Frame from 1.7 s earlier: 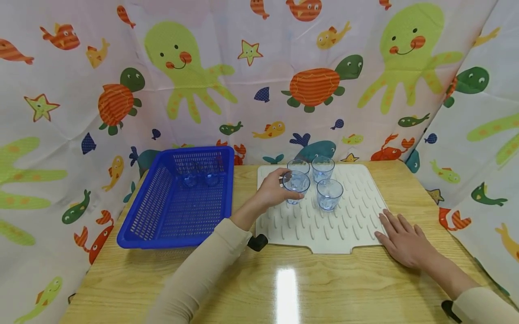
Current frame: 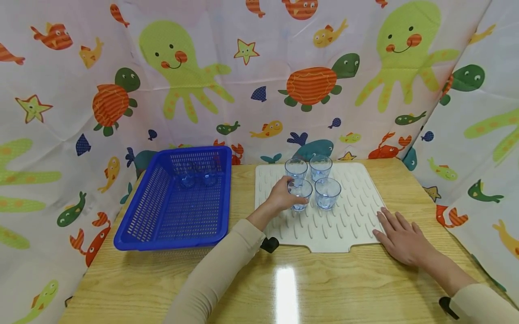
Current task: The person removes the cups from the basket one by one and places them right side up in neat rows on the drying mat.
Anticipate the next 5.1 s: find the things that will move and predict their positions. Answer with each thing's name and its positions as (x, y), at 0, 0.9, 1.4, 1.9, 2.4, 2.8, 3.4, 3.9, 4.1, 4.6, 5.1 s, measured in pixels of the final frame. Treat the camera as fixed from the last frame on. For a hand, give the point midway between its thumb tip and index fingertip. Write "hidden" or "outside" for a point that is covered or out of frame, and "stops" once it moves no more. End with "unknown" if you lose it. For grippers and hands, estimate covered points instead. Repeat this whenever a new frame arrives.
left hand: (302, 188) (289, 180) (249, 168) (217, 162) (190, 158) (183, 156) (181, 158) (181, 166) stops

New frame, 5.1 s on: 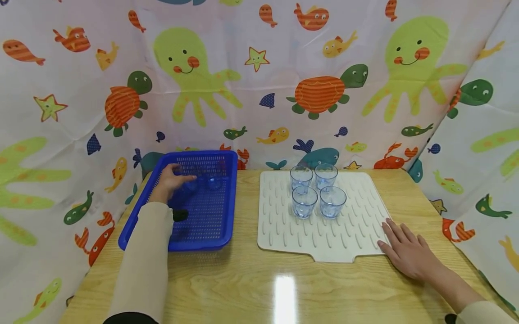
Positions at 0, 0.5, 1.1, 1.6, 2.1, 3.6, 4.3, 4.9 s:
clear blue-tinted glass cup: (188, 177) (181, 173) (179, 164) (184, 161) (193, 161) (263, 165) (274, 163) (276, 174)
left hand: (188, 170) (182, 163) (184, 156) (187, 153) (196, 152) (266, 158) (276, 157) (278, 167)

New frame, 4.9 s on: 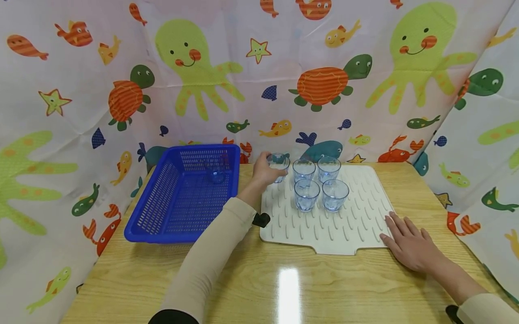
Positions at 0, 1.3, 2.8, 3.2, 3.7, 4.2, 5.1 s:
clear blue-tinted glass cup: (277, 167) (273, 177) stops
left hand: (280, 161) (277, 170) (270, 161) (259, 157) (234, 150) (205, 148) (213, 160)

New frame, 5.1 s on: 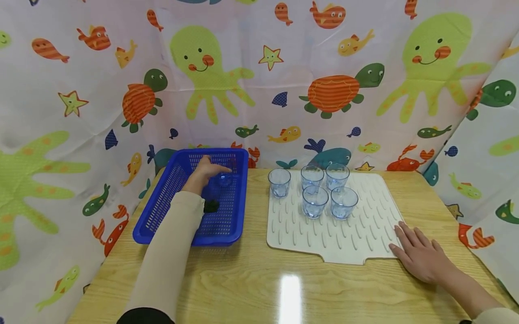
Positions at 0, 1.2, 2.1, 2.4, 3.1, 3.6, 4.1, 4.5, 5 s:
clear blue-tinted glass cup: (224, 176) (223, 174) (228, 168) (229, 166) (232, 163) (245, 168) (262, 177) (276, 186) (282, 198)
left hand: (221, 163) (225, 165) (231, 159) (232, 159) (235, 157) (249, 163) (266, 172) (279, 182) (284, 192)

